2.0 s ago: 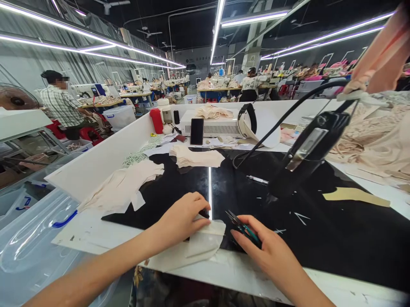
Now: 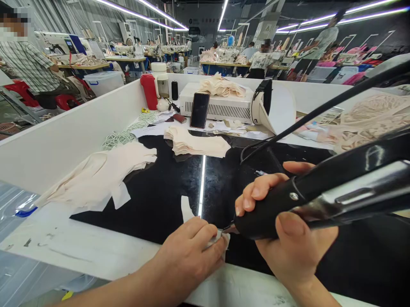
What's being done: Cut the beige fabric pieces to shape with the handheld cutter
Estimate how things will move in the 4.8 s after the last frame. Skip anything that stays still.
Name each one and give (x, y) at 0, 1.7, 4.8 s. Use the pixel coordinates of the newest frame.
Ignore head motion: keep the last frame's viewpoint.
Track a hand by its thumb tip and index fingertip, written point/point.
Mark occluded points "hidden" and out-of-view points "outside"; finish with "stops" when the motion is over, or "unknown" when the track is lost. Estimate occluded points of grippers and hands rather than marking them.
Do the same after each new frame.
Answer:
black handheld cutter: (333, 192) (335, 142) (335, 142)
beige fabric piece: (205, 230) (191, 251) (192, 291)
left hand: (223, 251)/(227, 238) (191, 227)/(194, 232) (220, 284)/(190, 252)
right hand: (279, 205)/(286, 169) (289, 224)/(287, 227) unknown

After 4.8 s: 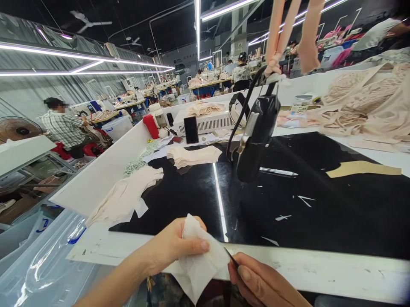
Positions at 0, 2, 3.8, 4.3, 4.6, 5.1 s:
teal thread snips: hidden hidden (280, 220) (291, 206) stops
beige fabric piece: (200, 261) (199, 265) (199, 261) (203, 252) (212, 250) (195, 224)
left hand: (214, 247)/(199, 239) (219, 260)/(200, 244) (216, 243)/(203, 240) (215, 232)/(206, 232) (216, 234)/(207, 233) (181, 211)/(181, 212)

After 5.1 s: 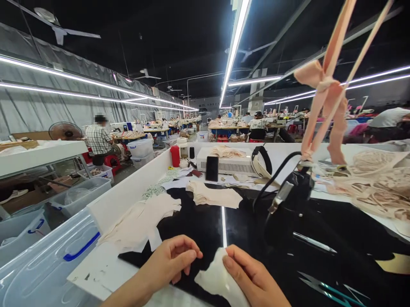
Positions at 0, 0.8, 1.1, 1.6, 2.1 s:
beige fabric piece: (219, 280) (217, 196) (215, 193) stops
left hand: (203, 255)/(198, 256) (203, 185)/(199, 187) (203, 186)/(202, 184) (202, 197)/(202, 194) (209, 187)/(210, 184)
right hand: (220, 253)/(221, 276) (235, 200)/(229, 199) (227, 194)/(225, 186) (226, 202)/(226, 195) (219, 202)/(216, 193)

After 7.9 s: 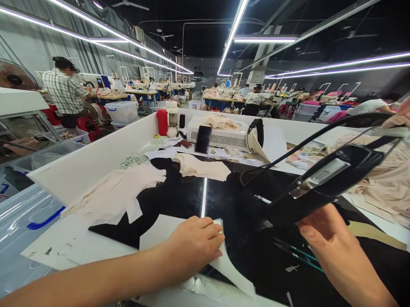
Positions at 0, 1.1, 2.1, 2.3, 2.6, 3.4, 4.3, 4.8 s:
black handheld cutter: hidden (272, 172) (267, 173) (267, 173) (267, 171) (267, 172) (261, 173) (272, 170)
beige fabric piece: (186, 243) (181, 245) (177, 242) stops
left hand: (222, 254)/(218, 244) (232, 258)/(228, 242) (228, 254)/(226, 239) (228, 252)/(226, 239) (228, 250)/(225, 239) (228, 250)/(225, 239) (228, 251)/(225, 238) (222, 244)/(222, 237)

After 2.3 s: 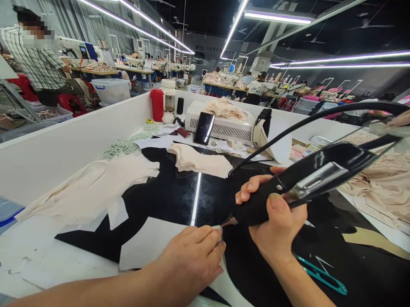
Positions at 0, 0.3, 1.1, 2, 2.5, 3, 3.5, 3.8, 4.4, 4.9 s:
black handheld cutter: (301, 182) (302, 180) (302, 182) (296, 183) (312, 180) (405, 244) outside (402, 249) outside outside
beige fabric piece: (168, 247) (168, 247) (167, 247) (167, 246) (166, 244) (166, 231) (164, 230) (164, 230) (164, 231) (166, 234)
left hand: (227, 261)/(224, 244) (227, 259)/(223, 245) (226, 258)/(223, 244) (227, 259)/(222, 243) (219, 251)/(220, 241) (229, 271)/(231, 255) (228, 284)/(228, 266) (228, 284)/(229, 265) (229, 284)/(229, 264) (227, 280)/(226, 266)
right hand: (267, 189)/(271, 175) (268, 187)/(272, 174) (264, 189)/(272, 178) (258, 189)/(263, 183) (265, 187)/(276, 172) (327, 239)/(324, 208) (329, 246)/(325, 211) (324, 247)/(321, 212) (339, 263)/(331, 221) (340, 265)/(337, 225)

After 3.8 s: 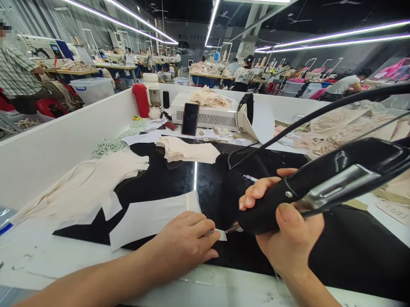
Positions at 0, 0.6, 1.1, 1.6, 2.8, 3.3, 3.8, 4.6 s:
black handheld cutter: (320, 186) (326, 193) (332, 195) (319, 204) (318, 195) (301, 186) (310, 191) (306, 201)
beige fabric piece: (159, 217) (159, 218) (161, 219) (164, 221) stops
left hand: (219, 253)/(219, 237) (220, 252)/(220, 237) (218, 248)/(217, 238) (217, 253)/(214, 243) (216, 259)/(210, 250) stops
right hand: (277, 199)/(280, 175) (284, 207)/(286, 180) (287, 210)/(291, 183) (290, 209)/(294, 183) (281, 197)/(292, 177) (260, 192)/(272, 174) (269, 193)/(283, 175) (265, 207)/(275, 184)

